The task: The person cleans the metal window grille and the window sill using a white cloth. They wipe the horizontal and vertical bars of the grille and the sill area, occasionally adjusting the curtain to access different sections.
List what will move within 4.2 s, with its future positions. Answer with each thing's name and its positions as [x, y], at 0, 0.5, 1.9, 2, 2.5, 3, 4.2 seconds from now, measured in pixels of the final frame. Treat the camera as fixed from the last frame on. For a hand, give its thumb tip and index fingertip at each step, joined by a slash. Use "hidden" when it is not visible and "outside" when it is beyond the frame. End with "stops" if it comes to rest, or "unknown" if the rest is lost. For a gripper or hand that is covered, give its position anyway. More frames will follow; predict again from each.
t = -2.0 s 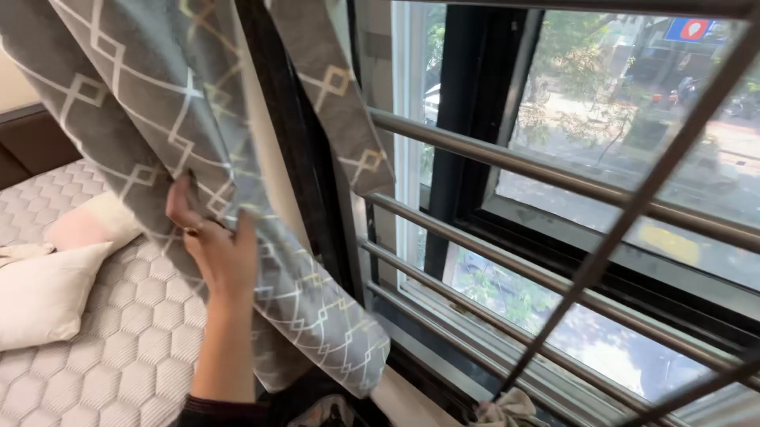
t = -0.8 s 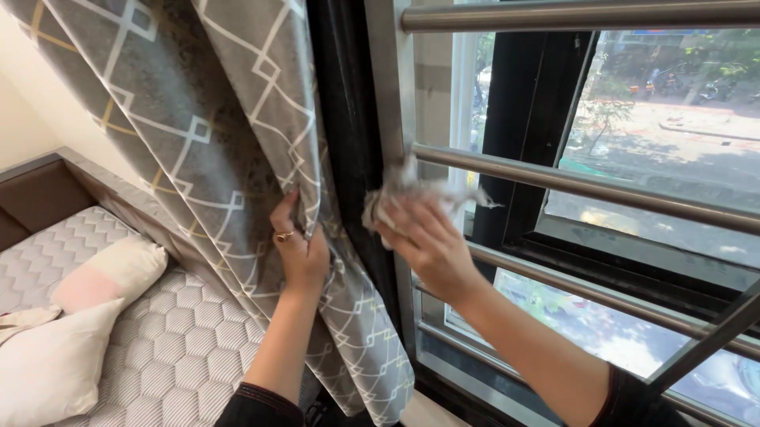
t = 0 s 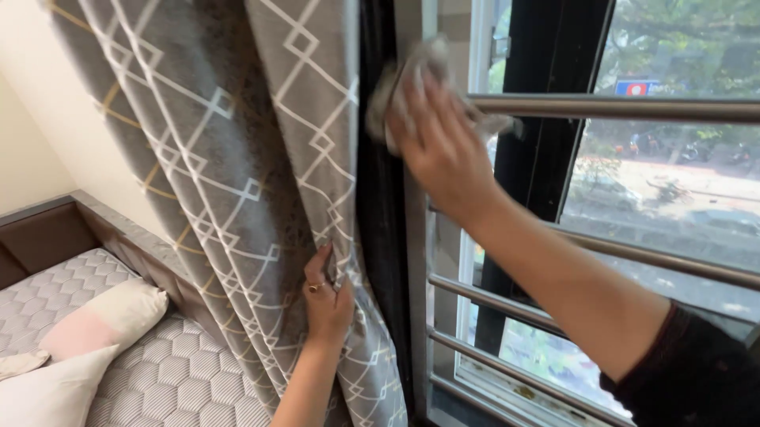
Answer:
white cleaning cloth: [418, 95] [427, 70] [430, 350] [438, 360] [444, 417] [450, 396] outside
grey diamond-patterned curtain: [255, 202] [269, 216] [284, 267] [283, 272] [289, 275] [332, 254] [282, 271]
left hand: [344, 277]/[324, 248] [344, 279]/[325, 250] [345, 286]/[322, 260] [344, 286]/[321, 261] [345, 295]/[321, 269] [377, 298]/[363, 264] [346, 375]/[334, 373]
right hand: [395, 121]/[390, 107] [398, 100]/[380, 70] [411, 374]/[402, 354] [414, 388]/[402, 367] outside/[419, 425] [461, 412]/[453, 387] outside

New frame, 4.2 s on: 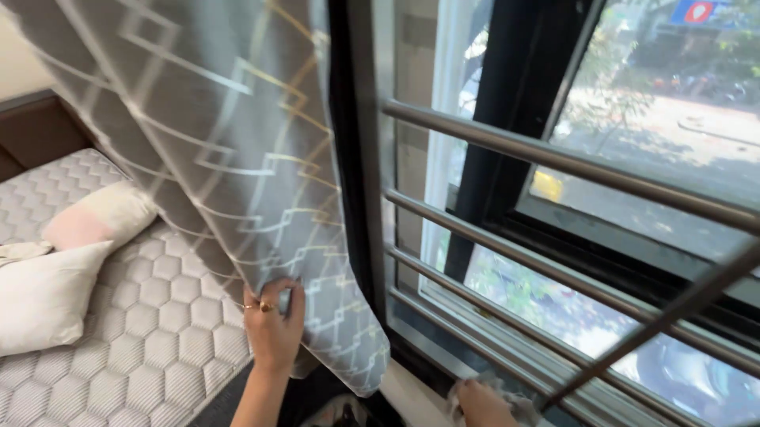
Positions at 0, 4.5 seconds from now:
white cleaning cloth: [496, 401] [456, 330]
grey diamond-patterned curtain: [232, 178] [272, 197]
left hand: [301, 287]/[287, 285] [435, 379]/[436, 364]
right hand: [462, 398]/[457, 402] [416, 308]/[422, 298]

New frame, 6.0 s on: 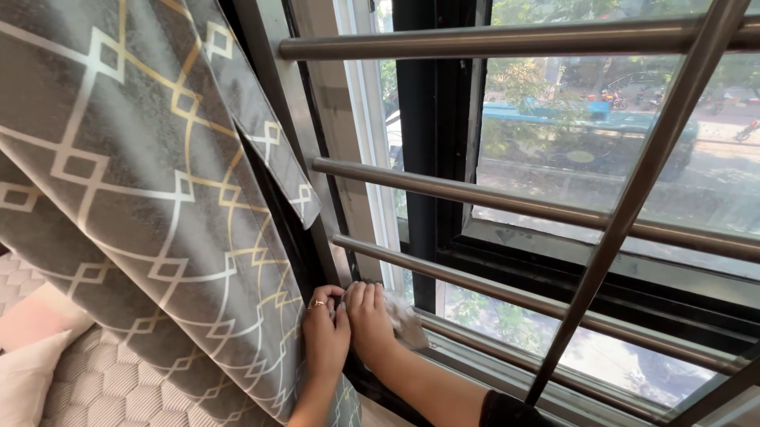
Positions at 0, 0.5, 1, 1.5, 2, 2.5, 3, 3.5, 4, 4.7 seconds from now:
white cleaning cloth: [399, 320] [425, 336] [406, 325] [487, 388] [518, 324] [396, 281] [496, 312] [508, 302] [502, 242] [439, 218]
grey diamond-patterned curtain: [154, 213] [154, 213] [154, 213] [154, 213] [154, 213] [141, 185] [139, 170] [94, 159] [101, 157] [133, 153]
left hand: [339, 312]/[341, 295] [320, 307]/[331, 299] [346, 316]/[364, 311] [380, 305]/[401, 286] [269, 244]/[264, 255] [176, 222]/[137, 213] [170, 222]/[187, 209] [182, 227]/[204, 210] [204, 214]/[220, 198] [212, 222]/[232, 205]
right hand: [353, 304]/[359, 281] [378, 312]/[384, 291] [359, 305]/[367, 285] [462, 403]/[450, 360] [449, 296]/[451, 267] [346, 254]/[354, 237] [443, 290]/[436, 266] [526, 322]/[511, 297] [448, 240]/[435, 205] [384, 209]/[379, 173]

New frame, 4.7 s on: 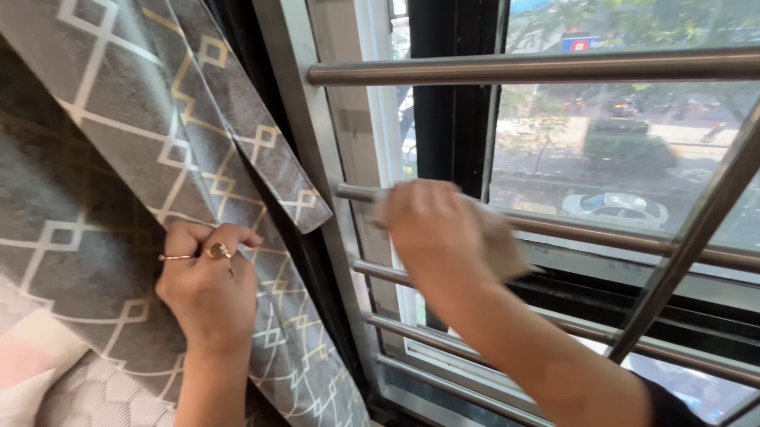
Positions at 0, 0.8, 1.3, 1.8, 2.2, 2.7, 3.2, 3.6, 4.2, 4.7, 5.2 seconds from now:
white cleaning cloth: [469, 235] [468, 250] [481, 309] outside outside outside outside outside outside outside outside
grey diamond-patterned curtain: [148, 190] [182, 200] hidden hidden hidden hidden hidden hidden hidden hidden hidden
left hand: [231, 256]/[253, 237] [240, 264]/[248, 255] unknown
right hand: [409, 230]/[402, 192] [402, 239]/[407, 229] [444, 347]/[428, 320] outside outside outside outside outside outside outside outside

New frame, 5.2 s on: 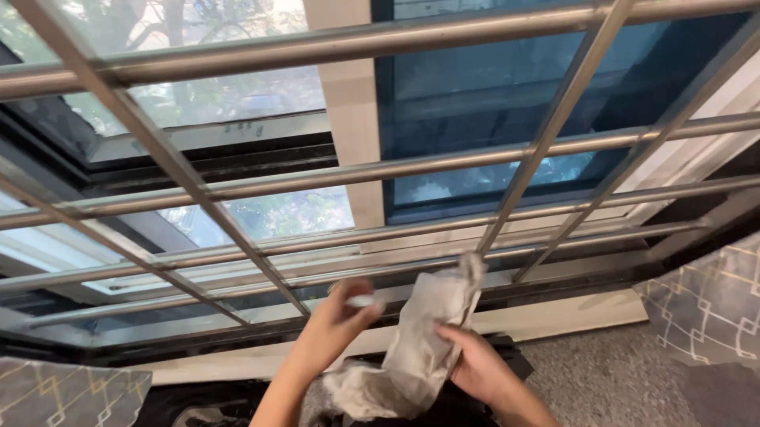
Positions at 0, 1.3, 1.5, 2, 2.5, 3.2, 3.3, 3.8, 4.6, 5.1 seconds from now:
white cleaning cloth: [416, 350] [426, 325] [415, 333] [433, 373] [419, 374] [392, 268] [390, 270] [379, 277] [384, 279] [392, 275]
left hand: [376, 310]/[370, 289] [338, 305]/[357, 308] [366, 323]/[384, 330] [377, 383]/[343, 333] [337, 366]/[340, 360] [325, 315]/[326, 298] [334, 306]/[331, 286] [287, 352]/[285, 330] [287, 327]/[280, 306] [251, 360]/[239, 343]
right hand: [440, 332]/[426, 325] [514, 352]/[502, 344] [499, 345]/[491, 339] [506, 361]/[501, 353] [496, 374]/[494, 355] [472, 292]/[466, 286] [479, 293]/[481, 270] [372, 274]/[371, 258] [385, 283]/[377, 263] [377, 281]/[385, 259]

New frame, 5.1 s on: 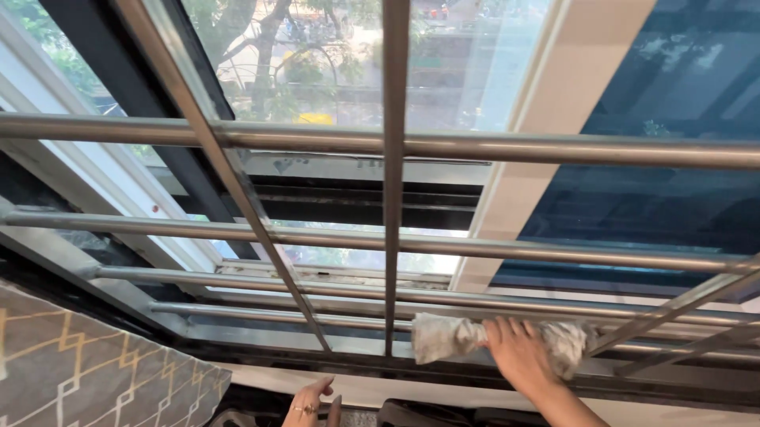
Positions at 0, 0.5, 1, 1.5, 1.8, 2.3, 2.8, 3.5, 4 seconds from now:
white cleaning cloth: [499, 342] [438, 339] [450, 343] [464, 339] [473, 353] [435, 350] [447, 344] [536, 357] [439, 342]
left hand: [339, 399]/[330, 379] [322, 399]/[310, 383] [407, 364]/[395, 362] [451, 374]/[455, 380] [430, 389]/[436, 392] [429, 400]/[434, 387] [434, 419]/[419, 420] outside [387, 377]/[370, 342]
right hand: [480, 344]/[491, 321] [418, 352]/[432, 312] [499, 363]/[495, 360] [467, 353]/[483, 327] [545, 346]/[542, 335] [451, 382]/[425, 366] [430, 355]/[418, 312] [521, 366]/[527, 338] [422, 359]/[414, 329]

